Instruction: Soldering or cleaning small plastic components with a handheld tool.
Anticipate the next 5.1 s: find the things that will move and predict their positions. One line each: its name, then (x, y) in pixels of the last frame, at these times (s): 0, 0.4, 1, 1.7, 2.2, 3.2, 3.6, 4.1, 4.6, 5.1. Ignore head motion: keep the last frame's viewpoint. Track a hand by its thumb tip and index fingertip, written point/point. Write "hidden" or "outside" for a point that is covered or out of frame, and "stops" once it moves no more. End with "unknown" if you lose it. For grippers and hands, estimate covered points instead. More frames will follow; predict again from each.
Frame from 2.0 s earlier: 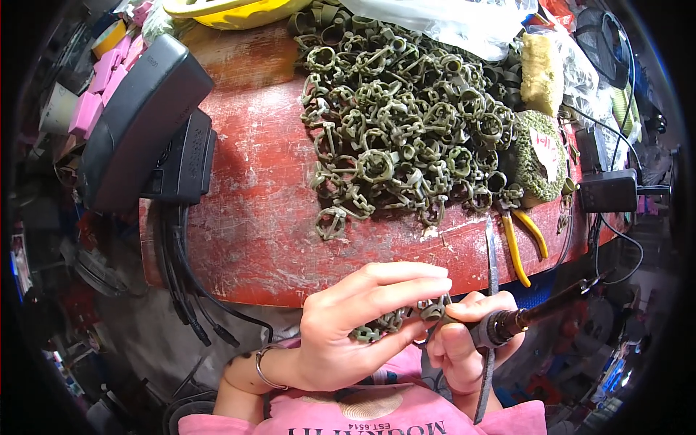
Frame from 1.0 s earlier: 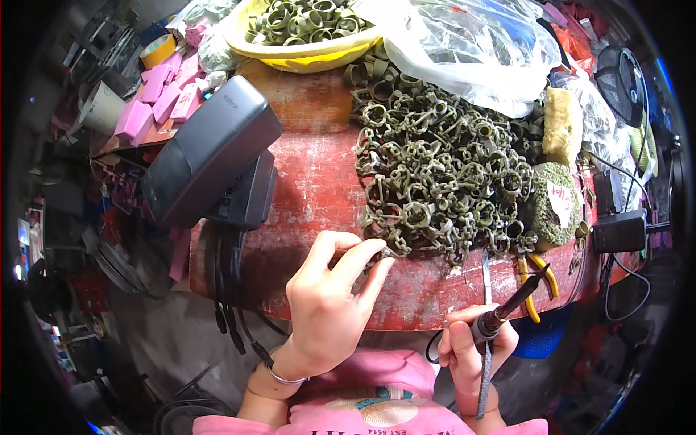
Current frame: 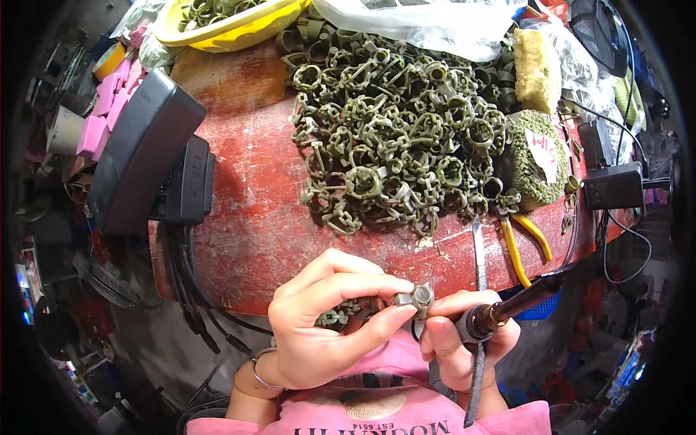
soldering iron: (495, 314) (495, 305) (519, 315) (551, 354) (546, 370) (538, 358) (545, 338) (547, 350) (528, 360) (572, 208)
flat metal scraper blade: (482, 324) (486, 321) (509, 319) (514, 335) (512, 347) (506, 335) (516, 321) (525, 326) (514, 333) (572, 264)
green plastic ring with round socket: (418, 298) (420, 288) (409, 324) (431, 309) (437, 317) (427, 301) (427, 302) (439, 304) (438, 300) (402, 267)
bunch of green plastic rings: (341, 314) (355, 302) (353, 304) (376, 305) (379, 313) (372, 307) (371, 307) (380, 310) (378, 311) (352, 292)
left hand: (406, 309)/(396, 285) (403, 298)/(405, 276) (385, 308)/(403, 299) (412, 299)/(424, 281) (414, 309)/(429, 293) (410, 299)/(414, 281) (411, 300)/(417, 286) (421, 304)/(428, 286) (423, 307)/(428, 288) (390, 279)/(384, 263)
right hand: (420, 327)/(431, 306) (433, 320)/(446, 290) (492, 342)/(467, 318) (506, 347)/(494, 318) (478, 351)/(474, 333) (471, 328)/(458, 314) (486, 315)/(472, 303) (491, 324)/(496, 298) (491, 330)/(496, 292) (554, 228)/(563, 221)

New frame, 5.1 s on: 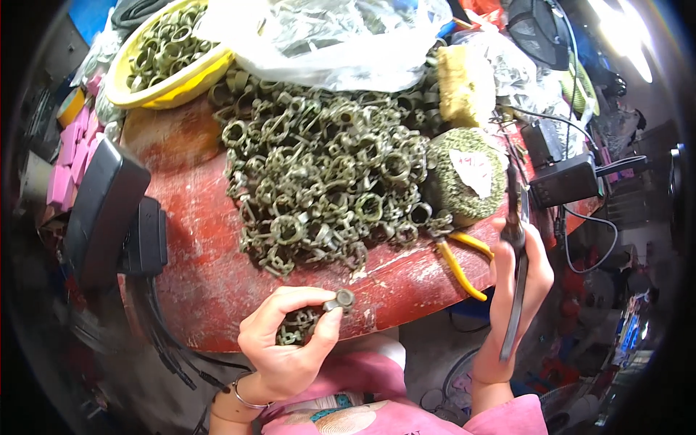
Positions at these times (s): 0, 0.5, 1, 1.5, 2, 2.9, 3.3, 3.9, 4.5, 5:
soldering iron: (513, 217) (517, 174) (417, 313) (414, 317) (413, 315) (418, 315) (413, 312) (421, 313) (414, 311) (419, 321)
flat metal scraper blade: (521, 272) (527, 222) (445, 326) (446, 327) (446, 324) (447, 326) (445, 326) (448, 325) (443, 325) (444, 330)
green plastic ring with round socket: (340, 300) (333, 299) (333, 293) stops
left hand: (331, 312)/(322, 298) (314, 307)/(310, 298) (327, 306)/(314, 288) (327, 309)/(314, 289) unknown
right hand: (495, 241)/(505, 231) (509, 188)/(523, 190) (398, 338)/(426, 304) (396, 341)/(424, 307) (395, 339)/(423, 307) (396, 339)/(424, 308) (395, 335)/(424, 306) (396, 339)/(422, 307) (394, 333)/(422, 304) (406, 337)/(423, 314)

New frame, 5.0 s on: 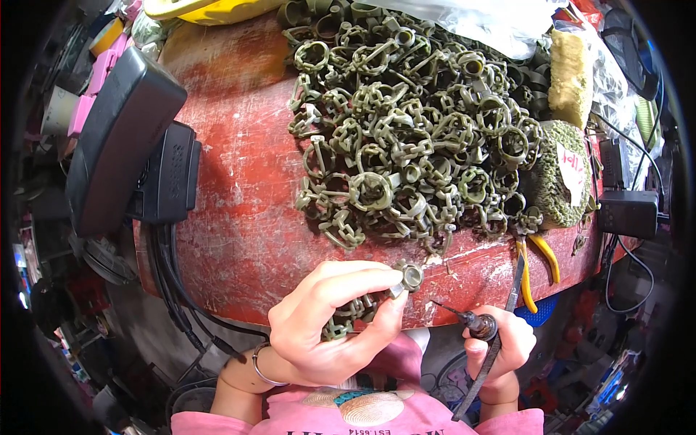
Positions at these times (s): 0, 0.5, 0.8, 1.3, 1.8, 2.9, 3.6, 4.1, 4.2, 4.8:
soldering iron: (476, 323) (469, 319) (467, 318) (466, 316) (574, 273) (478, 312) (486, 306) (496, 324) stops
flat metal scraper blade: (498, 339) (495, 339) (494, 338) (493, 337) (562, 324) (500, 332) (499, 331) (490, 337) stops
green plastic ring with round socket: (409, 276) (407, 277) (407, 276) (405, 277) (412, 276) (407, 273) (412, 284) (418, 295) (420, 296) (437, 304)
left hand: (394, 298)/(389, 271) (392, 299)/(386, 272) (390, 298)/(388, 271) (389, 299)/(386, 271) (395, 294)/(388, 268) (385, 304)/(385, 280) (390, 305)/(384, 283) (401, 310)/(394, 284) (404, 313)/(395, 286) (412, 317)/(411, 296)
right hand: (463, 340)/(478, 314) (439, 340)/(472, 313) (439, 338)/(476, 308) (441, 336)/(475, 310) (561, 283)/(561, 268) (466, 334)/(478, 309) (454, 331)/(470, 302) (429, 326)/(449, 293) (428, 328)/(447, 295) (429, 331)/(443, 312)

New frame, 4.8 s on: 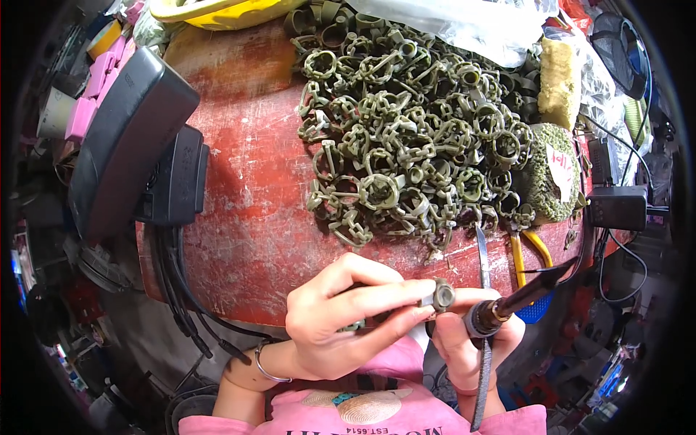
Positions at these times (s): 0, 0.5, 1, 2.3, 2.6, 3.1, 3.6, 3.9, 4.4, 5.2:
soldering iron: (498, 311) (509, 312) (515, 308) (508, 317) stops
bunch of green plastic rings: (359, 323) (358, 314) hidden (373, 324) (371, 326) (375, 325) (374, 326) stops
left hand: (417, 308)/(417, 287) (413, 318)/(432, 309) (414, 325)/(432, 312) (423, 315)/(415, 296) (422, 318)/(418, 296) (423, 315)/(423, 291) (417, 310)/(423, 293) (413, 312)/(429, 294) (416, 312)/(428, 297) (412, 309)/(426, 291)
right hand: (433, 322)/(444, 304) (441, 319)/(452, 297) (447, 322)/(454, 300) (439, 323)/(451, 300) (440, 322)/(451, 299) (442, 322)/(453, 299) (440, 325)/(453, 299) (442, 323)/(453, 301) stops

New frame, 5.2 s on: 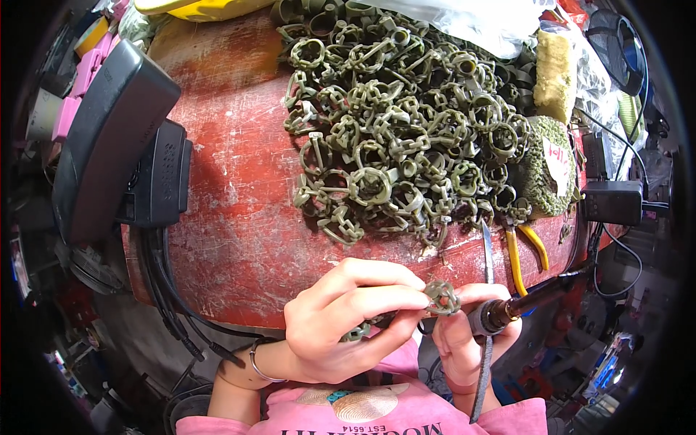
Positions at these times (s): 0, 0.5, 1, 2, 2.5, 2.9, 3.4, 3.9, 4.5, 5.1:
soldering iron: (507, 311) (545, 307) (544, 290) (500, 315) (505, 323) (506, 323) (509, 320) (520, 327) (516, 328) (518, 334)
flat metal scraper blade: (489, 322) (530, 319) (529, 303) (490, 322) (491, 322) (492, 322) (494, 320) (500, 322) (499, 327) (501, 331)
green plastic ring with round socket: (440, 298) (429, 313) (425, 303) (420, 281) (430, 294) (430, 295) (435, 296) (451, 319) (447, 330) (458, 321)
bunch of green plastic rings: (363, 327) (351, 324) (352, 318) (357, 307) (360, 319) (361, 315) (368, 326) (389, 340) (390, 348) (393, 345)
left hand: (408, 309)/(423, 291) (404, 318)/(407, 302) (403, 311)/(398, 290) (403, 293)/(396, 263) (402, 300)/(411, 282) (408, 299)/(411, 282) (411, 306)/(414, 292) (423, 328)/(440, 293) (446, 351)/(453, 306) (443, 340)/(451, 311)
right hand: (440, 318)/(451, 299) (505, 328)/(495, 326) (503, 293)/(493, 274) (433, 311)/(436, 284) (437, 312)/(443, 293) (437, 314)/(443, 299) (442, 317)/(446, 296) (453, 321)/(457, 296) (453, 334)/(453, 298) (452, 330)/(462, 303)

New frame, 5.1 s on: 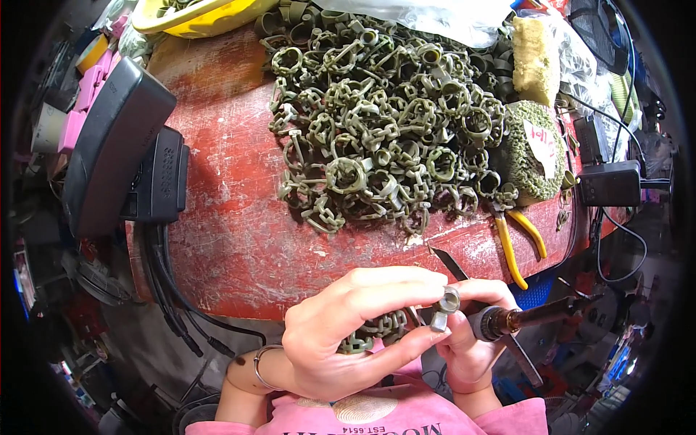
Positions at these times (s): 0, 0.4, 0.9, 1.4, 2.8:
soldering iron: (511, 321) (524, 311) (518, 327) (517, 320) (514, 312)
green plastic ring with round socket: (445, 308) (459, 305) (454, 315) (459, 322) (447, 307)
bunch of green plastic rings: (375, 331) (388, 330) (387, 327) (391, 339) (380, 351)
left hand: (429, 328)/(431, 294) (445, 336)/(438, 281) (442, 356)/(440, 289) (439, 343)/(445, 289) (422, 325)/(432, 314)
right hand: (442, 318)/(450, 291) (454, 319)/(460, 302) (447, 329)/(455, 315) (450, 325)/(473, 298) (458, 317)/(459, 299)

